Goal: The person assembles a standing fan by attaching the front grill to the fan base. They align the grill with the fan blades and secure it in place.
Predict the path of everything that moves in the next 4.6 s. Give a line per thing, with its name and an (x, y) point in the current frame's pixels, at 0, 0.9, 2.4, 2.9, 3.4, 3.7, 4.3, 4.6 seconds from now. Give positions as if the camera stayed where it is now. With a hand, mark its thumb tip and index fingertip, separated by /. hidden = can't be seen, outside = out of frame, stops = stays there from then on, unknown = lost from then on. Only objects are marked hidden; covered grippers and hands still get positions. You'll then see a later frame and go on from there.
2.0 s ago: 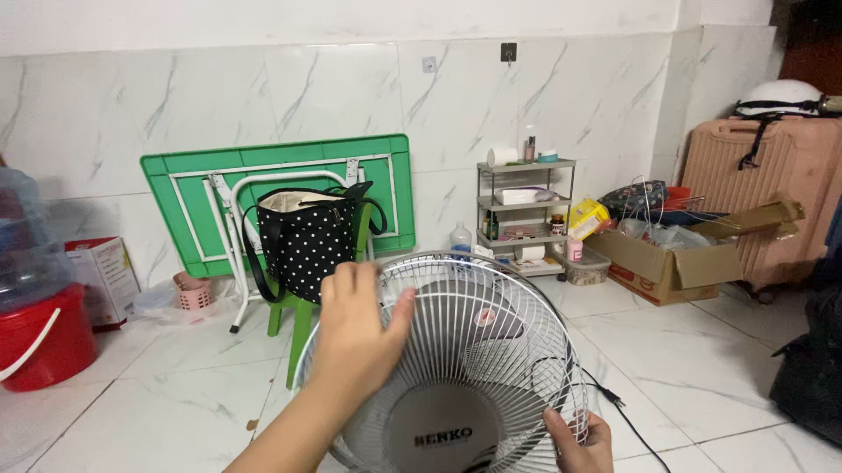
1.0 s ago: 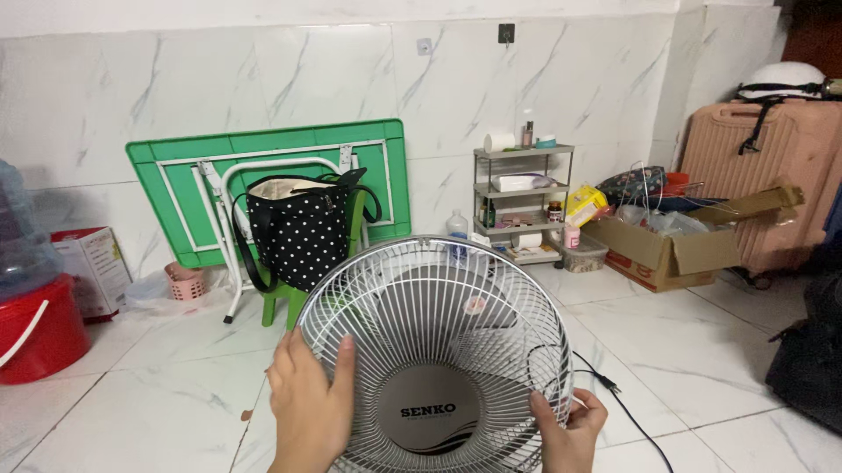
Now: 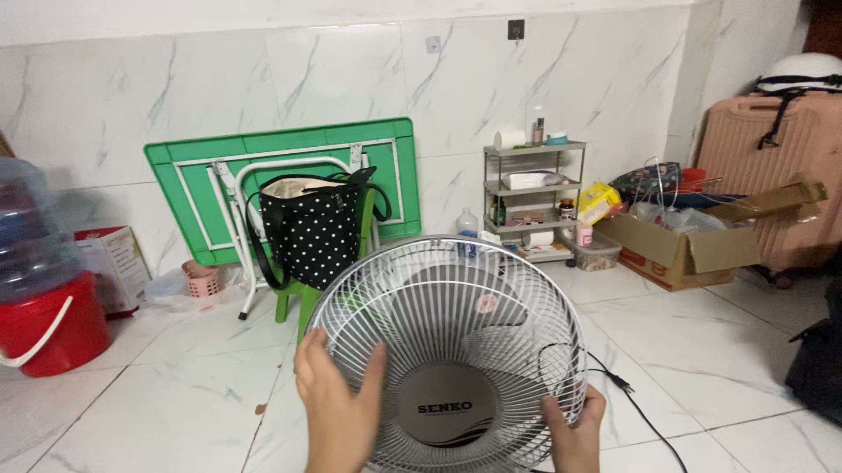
left hand: (380, 352)/(321, 331) (388, 366)/(331, 349) (385, 372)/(325, 346) (384, 363)/(324, 342) (383, 373)/(327, 345) (383, 370)/(324, 346) (402, 372)/(322, 337) (409, 391)/(329, 327)
right hand: (547, 399)/(573, 386) (556, 385)/(574, 371) (556, 385)/(581, 374) (557, 388)/(577, 379) (560, 385)/(575, 372) (559, 379)/(574, 372) (549, 385)/(587, 371) (539, 391)/(582, 370)

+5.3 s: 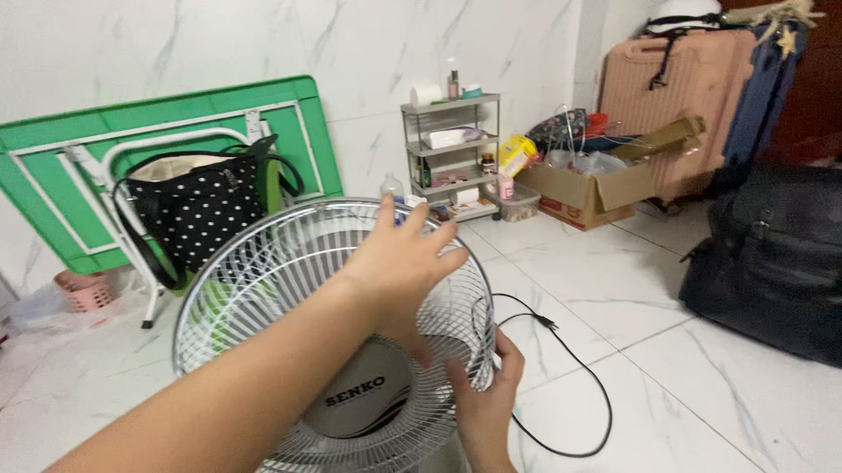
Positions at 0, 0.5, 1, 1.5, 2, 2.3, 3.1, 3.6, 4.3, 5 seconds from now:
white wire front fan grill with SENKO badge: (337, 348) (336, 359) (321, 366) (324, 364) (347, 364) (348, 367) (356, 346) (339, 352) (345, 348) (346, 350)
left hand: (413, 366)/(456, 253) (444, 318)/(429, 248) (430, 281)/(387, 228) (432, 296)/(400, 252) (471, 316)/(445, 258) (474, 327)/(447, 274) (467, 300)/(443, 239) (456, 281)/(422, 231) (454, 283)/(421, 238) (453, 288)/(425, 254)
right hand: (451, 358)/(492, 333) (441, 384)/(491, 359) (434, 402)/(460, 406) (407, 433)/(396, 442) (421, 440)/(405, 436) (427, 445)/(408, 439) (437, 439)/(417, 425) (437, 431)/(411, 432) (389, 469)/(397, 438) outside/(377, 438)

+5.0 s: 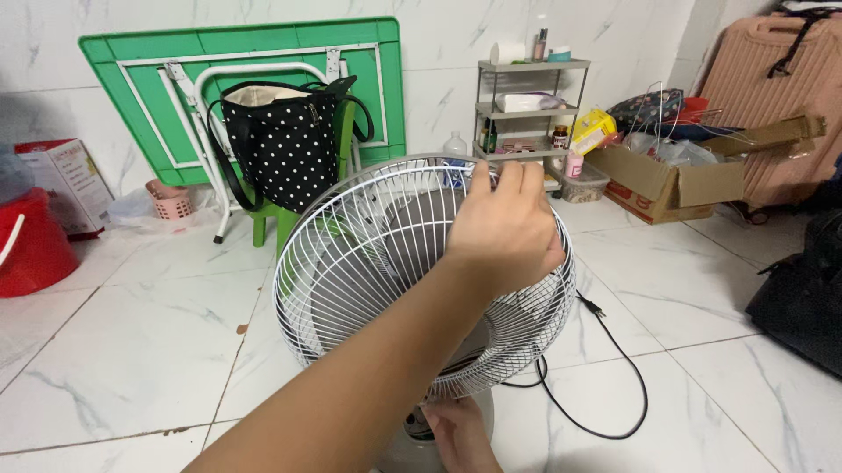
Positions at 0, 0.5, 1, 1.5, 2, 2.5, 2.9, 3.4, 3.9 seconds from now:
white wire front fan grill with SENKO badge: (425, 289) (423, 288) (418, 289) (414, 288) (418, 284) (421, 284) (418, 285) (410, 280) (399, 286)
left hand: (551, 244)/(526, 208) (555, 238)/(530, 205) (549, 239)/(526, 192) (542, 243)/(527, 183) (546, 234)/(519, 189) (544, 236)/(520, 202) (540, 234)/(520, 191) (533, 236)/(514, 185) (525, 235)/(513, 177)
right hand: (435, 405)/(433, 375) (439, 406)/(440, 374) (443, 402)/(440, 378) (443, 400)/(439, 377) (444, 398)/(439, 374) (442, 399)/(439, 374) (440, 402)/(438, 375) (445, 400)/(443, 385) (554, 330)/(533, 308)

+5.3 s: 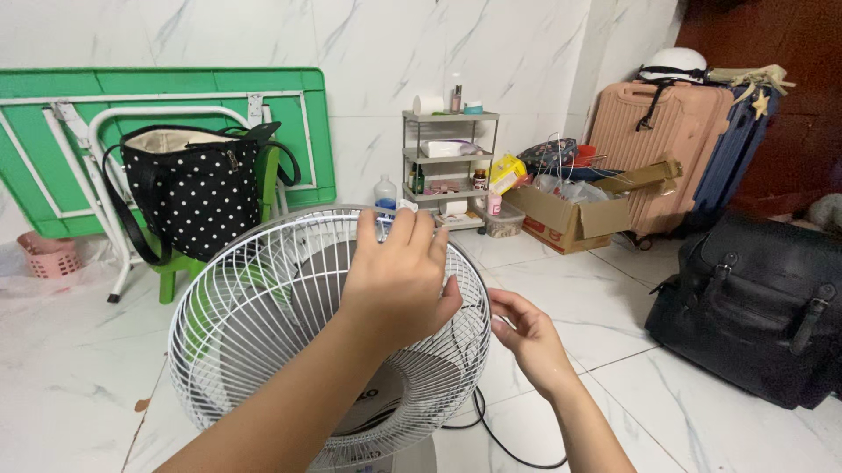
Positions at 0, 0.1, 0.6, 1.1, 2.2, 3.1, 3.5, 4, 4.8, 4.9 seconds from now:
left hand: (452, 283)/(439, 227) (450, 285)/(436, 229) (451, 282)/(438, 221) (450, 281)/(445, 240) (448, 288)/(444, 260) (447, 288)/(447, 262) (450, 286)/(446, 261) (455, 286)/(447, 255) (454, 291)/(443, 271) (454, 291)/(441, 276)
right hand: (491, 324)/(485, 295) (494, 339)/(487, 306) (476, 378)/(484, 328) (458, 393)/(486, 328) (491, 350)/(481, 335) (472, 405)/(469, 386) (469, 402)/(465, 380) (481, 396)/(470, 365) (483, 286)/(477, 272) (484, 287)/(478, 273)

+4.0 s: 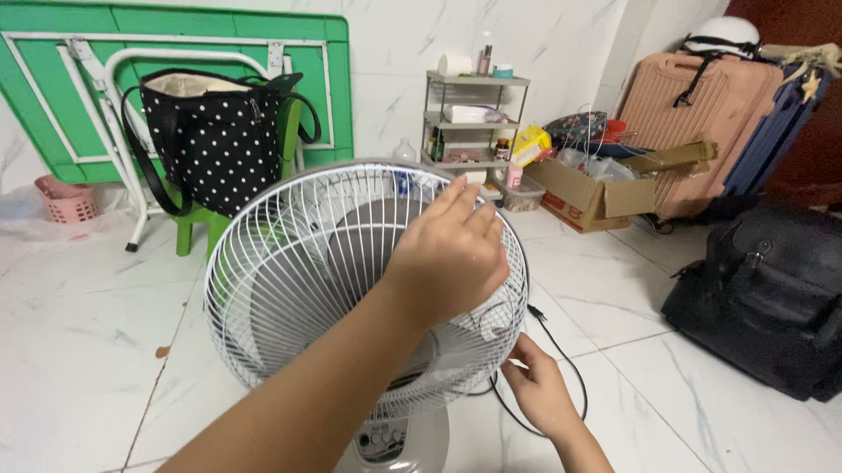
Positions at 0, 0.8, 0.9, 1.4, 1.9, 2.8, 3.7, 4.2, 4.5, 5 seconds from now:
white wire front fan grill with SENKO badge: (367, 297) (362, 300) (364, 300) (369, 300) (364, 298) (365, 303) (360, 309) (354, 311) (352, 313) (347, 311)
left hand: (501, 253)/(494, 220) (500, 258)/(489, 237) (500, 258)/(487, 242) (500, 258)/(491, 237) (498, 263)/(486, 238) (463, 254)/(463, 240) (386, 243)/(357, 173) stops
right hand: (506, 367)/(496, 336) (524, 256)/(518, 242) (525, 257)/(519, 243) (526, 250)/(513, 228) (524, 252)/(503, 218) (430, 176)/(425, 170) (390, 161)/(393, 171) (377, 157)/(397, 166) stops

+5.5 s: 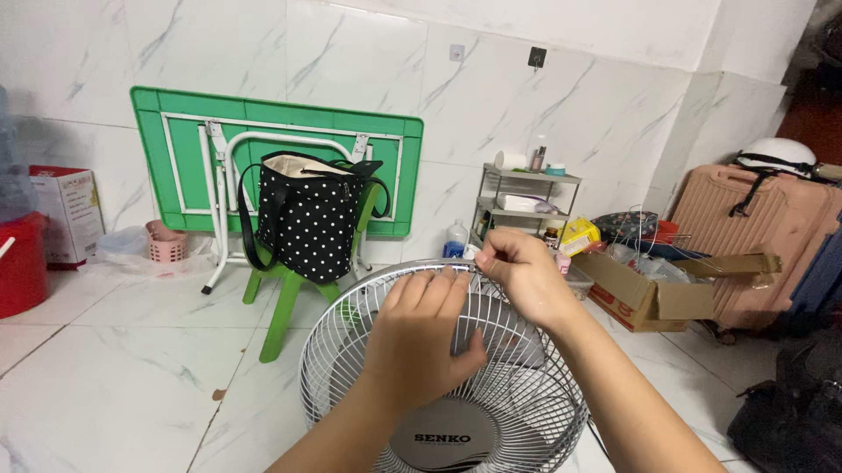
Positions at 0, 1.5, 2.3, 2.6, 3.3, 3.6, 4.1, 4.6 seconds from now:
left hand: (476, 338)/(462, 277) (468, 337)/(466, 286) (467, 333)/(458, 262) (464, 331)/(457, 262) (468, 331)/(456, 263) (467, 328)/(457, 262) (472, 332)/(465, 265) (429, 335)/(409, 280)
right hand: (478, 259)/(493, 266) (480, 267)/(495, 270) (607, 282)/(555, 284) (610, 320)/(568, 314) (597, 329)/(567, 320) (595, 350)/(576, 337) (592, 355)/(582, 344) (487, 283)/(481, 261)

